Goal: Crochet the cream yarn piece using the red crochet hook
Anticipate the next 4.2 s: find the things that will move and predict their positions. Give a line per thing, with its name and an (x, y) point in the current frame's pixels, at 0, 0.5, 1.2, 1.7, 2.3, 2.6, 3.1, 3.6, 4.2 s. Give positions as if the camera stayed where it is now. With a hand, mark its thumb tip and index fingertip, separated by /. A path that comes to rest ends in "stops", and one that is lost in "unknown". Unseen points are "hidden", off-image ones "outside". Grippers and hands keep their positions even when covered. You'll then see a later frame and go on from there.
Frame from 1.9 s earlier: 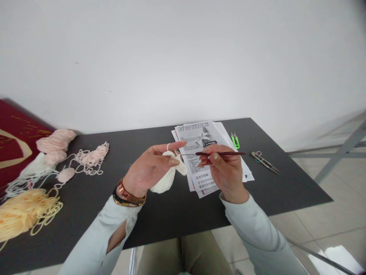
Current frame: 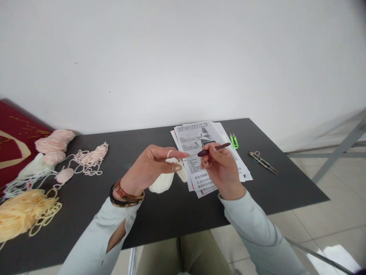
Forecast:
red crochet hook: (210, 150) (203, 147) (194, 154) (195, 154) (198, 149) (199, 147) (200, 149) (203, 148) (215, 147)
cream crochet piece: (178, 167) (183, 152) (186, 167) (189, 165) (188, 155) (184, 155) (185, 155) (187, 158) (187, 160)
left hand: (183, 168)/(187, 156) (190, 151)/(190, 142) (178, 170)/(173, 173) (176, 160)/(163, 173) (187, 154)/(189, 156) (185, 153)/(186, 155) (190, 155)/(181, 131) (192, 157)/(186, 138) (192, 159)/(185, 137)
right hand: (210, 147)/(204, 149) (201, 144)/(198, 144) (197, 147)/(195, 149) (200, 147)/(198, 148) (200, 146)/(198, 145) (203, 143)/(200, 144) (201, 146)/(197, 145) (206, 143)/(201, 145) (213, 143)/(208, 147)

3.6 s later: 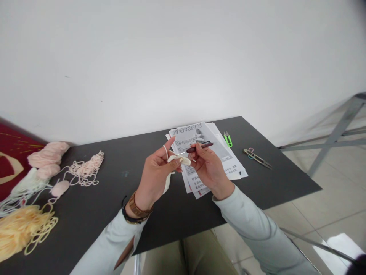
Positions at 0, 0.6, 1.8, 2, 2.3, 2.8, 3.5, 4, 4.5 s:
red crochet hook: (196, 149) (206, 147) (198, 154) (199, 155) (198, 154) (198, 157) (200, 168) (196, 153) (194, 153)
left hand: (184, 159)/(178, 140) (185, 160)/(178, 139) (181, 155)/(168, 135) (179, 154)/(174, 135) (177, 161)/(178, 137) (180, 166)/(181, 138) (180, 161)/(174, 133) (177, 160)/(170, 130) (174, 167)/(176, 135)
right hand: (197, 144)/(194, 146) (204, 143)/(199, 147) (184, 157)/(188, 151) (185, 157)/(189, 152) (188, 159)/(191, 152) (187, 163)/(190, 156) (181, 163)/(184, 157) (191, 153)/(190, 151) (196, 151)/(192, 152)

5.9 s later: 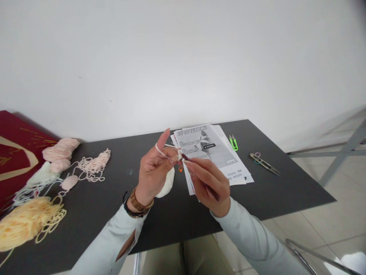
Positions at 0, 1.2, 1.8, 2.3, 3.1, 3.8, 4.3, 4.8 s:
red crochet hook: (190, 167) (199, 156) (206, 158) (228, 189) (191, 210) (208, 177) (208, 175) (197, 196)
cream crochet piece: (180, 156) (164, 181) (162, 185) (163, 179) (163, 162) stops
left hand: (175, 158)/(167, 129) (163, 175)/(178, 144) (162, 177)/(180, 147) (160, 173)/(176, 143) (163, 162)/(165, 132) (159, 161)/(161, 129) (163, 163)/(161, 132) (169, 165)/(164, 137)
right hand: (193, 172)/(187, 163) (203, 151)/(197, 155) (207, 155)/(203, 158) (208, 188)/(201, 184) (179, 198)/(174, 195) (198, 181)/(199, 174) (200, 174)/(200, 169) (182, 191)/(177, 190)

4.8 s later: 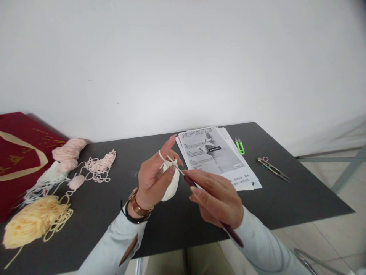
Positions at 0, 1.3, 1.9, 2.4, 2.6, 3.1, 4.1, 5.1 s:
red crochet hook: (207, 203) (209, 190) (191, 185) (195, 187) (195, 188) (222, 178) (213, 197) (221, 163)
cream crochet piece: (170, 164) (176, 160) (177, 162) (176, 160) (175, 158) (174, 165) (172, 164) (172, 173)
left hand: (177, 169)/(173, 140) (175, 163)/(165, 130) (175, 163)/(168, 128) (176, 163)/(167, 127) (175, 162)/(165, 130) (172, 166)/(175, 134) (177, 167)/(179, 136) (177, 174)/(184, 141)
right hand: (191, 196)/(187, 196) (199, 187)/(196, 185) (193, 199)/(186, 194) (197, 199)/(185, 190) (195, 196)/(185, 186) (210, 178)/(208, 173) (206, 193)/(195, 190) (211, 165)/(210, 163)

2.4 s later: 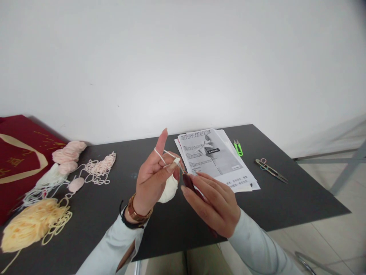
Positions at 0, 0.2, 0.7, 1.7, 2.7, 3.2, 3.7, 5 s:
red crochet hook: (193, 189) (193, 190) (218, 181) (210, 199) (217, 166) (210, 160) (201, 161) (208, 164)
cream crochet piece: (174, 163) (173, 161) (172, 168) (170, 167) (170, 176) (171, 178) (175, 169) (180, 161)
left hand: (174, 166)/(166, 130) (173, 164)/(164, 133) (170, 169)/(172, 138) (175, 169)/(177, 140) (175, 176)/(182, 144) (176, 181)/(187, 154) (180, 170)/(184, 144) (185, 159)/(169, 137)
right hand: (194, 201)/(183, 192) (193, 198)/(182, 188) (207, 180)/(205, 176) (203, 195)/(192, 192) (208, 168)/(206, 166) (208, 158)/(204, 160) (201, 156)/(196, 158) (200, 162)/(198, 156)

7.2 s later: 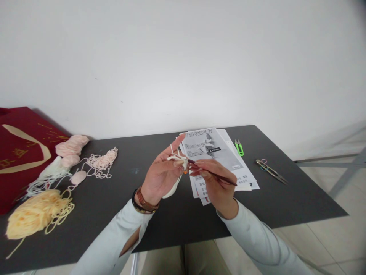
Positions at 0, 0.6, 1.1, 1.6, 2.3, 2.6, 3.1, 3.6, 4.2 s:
red crochet hook: (207, 170) (215, 164) (219, 165) (218, 162) (207, 158) (213, 158) (200, 177) (214, 164) (221, 163)
cream crochet piece: (179, 160) (177, 162) (177, 165) (177, 170) (184, 166) (184, 163) (180, 161) (174, 162) (176, 168)
left hand: (183, 161)/(185, 136) (180, 162)/(183, 134) (178, 166)/(190, 139) (178, 175)/(195, 146) (189, 169)/(191, 143) (190, 165)/(187, 140) (186, 162)/(183, 139) (177, 165)/(186, 138) (177, 171)/(194, 146)
right hand: (200, 171)/(199, 165) (213, 164)/(211, 159) (216, 166)/(215, 165) (221, 162)/(217, 160) (209, 154)/(203, 154) (210, 154)/(206, 153) (199, 180)/(192, 171) (212, 164)/(209, 160) (218, 164)/(214, 164)

